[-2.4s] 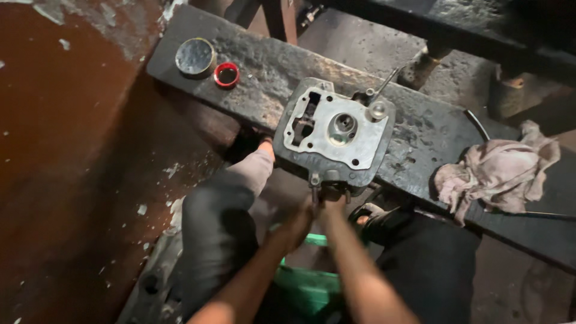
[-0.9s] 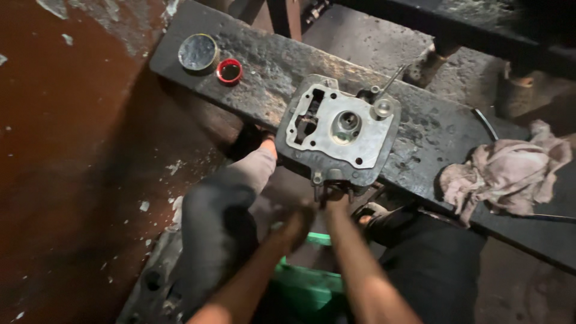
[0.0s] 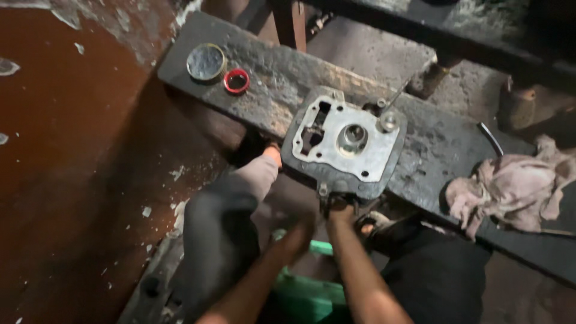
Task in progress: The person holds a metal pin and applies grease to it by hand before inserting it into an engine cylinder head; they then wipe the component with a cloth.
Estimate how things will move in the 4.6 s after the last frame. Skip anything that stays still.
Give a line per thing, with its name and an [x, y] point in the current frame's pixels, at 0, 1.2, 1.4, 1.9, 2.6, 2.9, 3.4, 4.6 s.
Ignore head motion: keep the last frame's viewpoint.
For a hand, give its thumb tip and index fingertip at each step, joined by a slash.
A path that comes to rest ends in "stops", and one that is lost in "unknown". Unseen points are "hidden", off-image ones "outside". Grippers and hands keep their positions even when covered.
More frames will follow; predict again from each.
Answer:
metal engine valve: [349, 145] [349, 139] [353, 142] [346, 147] [332, 149] [356, 140] [350, 146] [338, 147]
left hand: [310, 215]/[319, 223] [314, 203]/[324, 204] [316, 208]/[319, 211] [313, 206]/[316, 211] [312, 202]/[316, 202] [325, 242]/[327, 226] [217, 98]/[192, 59] [231, 98]/[200, 60]
right hand: [326, 193]/[322, 192] [324, 196]/[317, 193] [338, 188]/[327, 186] [338, 192]/[325, 190] [315, 203]/[308, 203] [324, 189]/[319, 187] [346, 216]/[333, 214] [329, 214]/[324, 201]

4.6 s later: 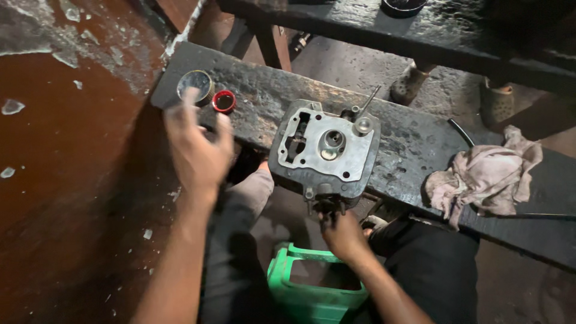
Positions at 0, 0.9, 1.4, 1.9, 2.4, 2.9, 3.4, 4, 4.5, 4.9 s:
metal engine valve: [328, 153] [330, 149] [327, 150] [330, 146] [329, 146] [307, 147] [314, 148] [326, 142] [331, 149] [325, 143]
left hand: [222, 114]/[191, 83] [326, 196]/[324, 152] [329, 198]/[319, 146] [332, 202]/[324, 149] [346, 203]/[329, 138] [446, 226]/[429, 158] [452, 176]/[444, 164] [307, 208]/[301, 198] [320, 218]/[313, 212] [321, 221]/[311, 212]
right hand: [325, 218]/[320, 206] [314, 207]/[319, 199] [321, 215]/[322, 206] [314, 212]/[320, 205] [322, 212]/[318, 207] [308, 215]/[312, 205] [304, 215]/[309, 208] [313, 219]/[320, 207] [328, 213]/[332, 214] [340, 194]/[337, 192]

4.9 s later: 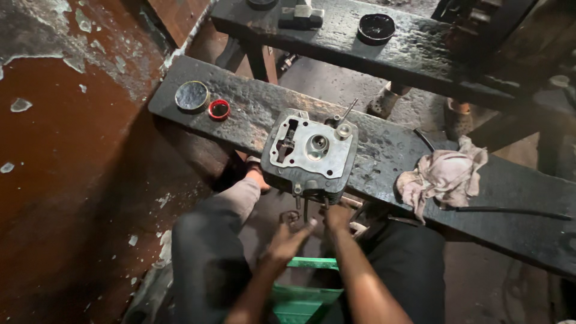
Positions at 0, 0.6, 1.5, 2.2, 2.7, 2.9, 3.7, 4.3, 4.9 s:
metal engine valve: [314, 154] [313, 153] [315, 161] [315, 161] [310, 162] [316, 160] [311, 170] [318, 170] [313, 172]
short black rubber hose: [305, 212] [296, 211] [298, 218] hidden hidden hidden [298, 224] stops
left hand: [311, 224]/[301, 217] [299, 210]/[301, 212] [299, 207]/[306, 210] [301, 221]/[306, 219] [298, 215]/[301, 215] [300, 220]/[304, 221] [301, 216]/[304, 220] [299, 232]/[314, 240] [300, 214]/[310, 222]
right hand: [328, 202]/[325, 200] [297, 218]/[294, 215] [301, 222]/[296, 218] [307, 205]/[302, 201] [310, 207]/[304, 202] [309, 204]/[305, 202] [305, 208]/[301, 209] [306, 207]/[304, 207] [311, 211]/[306, 210]

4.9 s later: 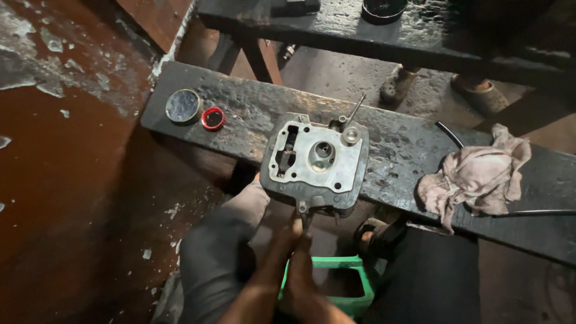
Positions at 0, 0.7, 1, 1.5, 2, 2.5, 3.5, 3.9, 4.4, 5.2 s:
metal engine valve: [320, 165] [324, 160] [323, 160] [328, 157] [331, 160] [332, 160] [332, 152] [321, 156] hidden hidden
left hand: [307, 212]/[319, 218] [310, 226]/[322, 232] [306, 215]/[319, 220] [310, 219]/[318, 220] [315, 224]/[324, 217] [314, 228]/[320, 226] [319, 250]/[322, 247] [307, 221]/[304, 209] [325, 219]/[326, 210] [332, 222]/[327, 208]
right hand: [319, 206]/[314, 205] [322, 209]/[314, 207] [321, 216]/[312, 214] [323, 204]/[314, 203] [328, 192]/[320, 192] [326, 189]/[318, 189] [326, 193]/[320, 191] [343, 221]/[336, 218] [191, 152]/[179, 121] [200, 148]/[176, 110]

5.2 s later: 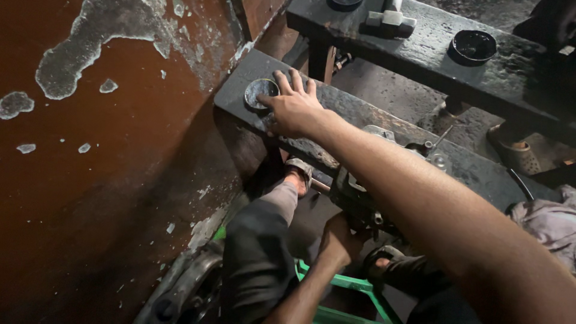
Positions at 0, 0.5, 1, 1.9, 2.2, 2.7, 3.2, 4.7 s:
left hand: [370, 232]/[366, 219] [362, 229]/[361, 220] [348, 228]/[346, 220] [342, 226]/[347, 221] [341, 228]/[343, 219] [342, 230]/[347, 223] [346, 231]/[341, 222] [349, 225]/[342, 218]
right hand: [270, 136]/[257, 96] [302, 150]/[293, 116] [436, 209]/[399, 186] [403, 207]/[389, 180] [417, 206]/[397, 176] [409, 213]/[391, 184] [472, 203]/[489, 178] [405, 227]/[412, 231]

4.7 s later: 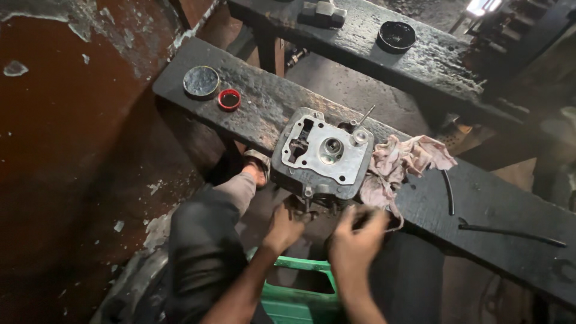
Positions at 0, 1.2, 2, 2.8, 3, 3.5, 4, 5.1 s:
metal engine valve: [328, 157] [327, 167] [326, 160] [320, 162] [317, 160] [323, 160] [313, 152] [314, 158]
left hand: [307, 215]/[301, 208] [309, 224]/[302, 218] [309, 223]/[301, 218] [304, 224]/[295, 211] [295, 231]/[292, 220] [304, 225]/[302, 222] [292, 207]/[289, 207] [290, 217]/[293, 223]
right hand: [353, 211]/[360, 215] [331, 222]/[327, 219] [323, 209]/[319, 211] [320, 209]/[317, 211] [325, 205]/[320, 205] [306, 209]/[298, 208] [292, 207]/[288, 209] [301, 206]/[293, 209]

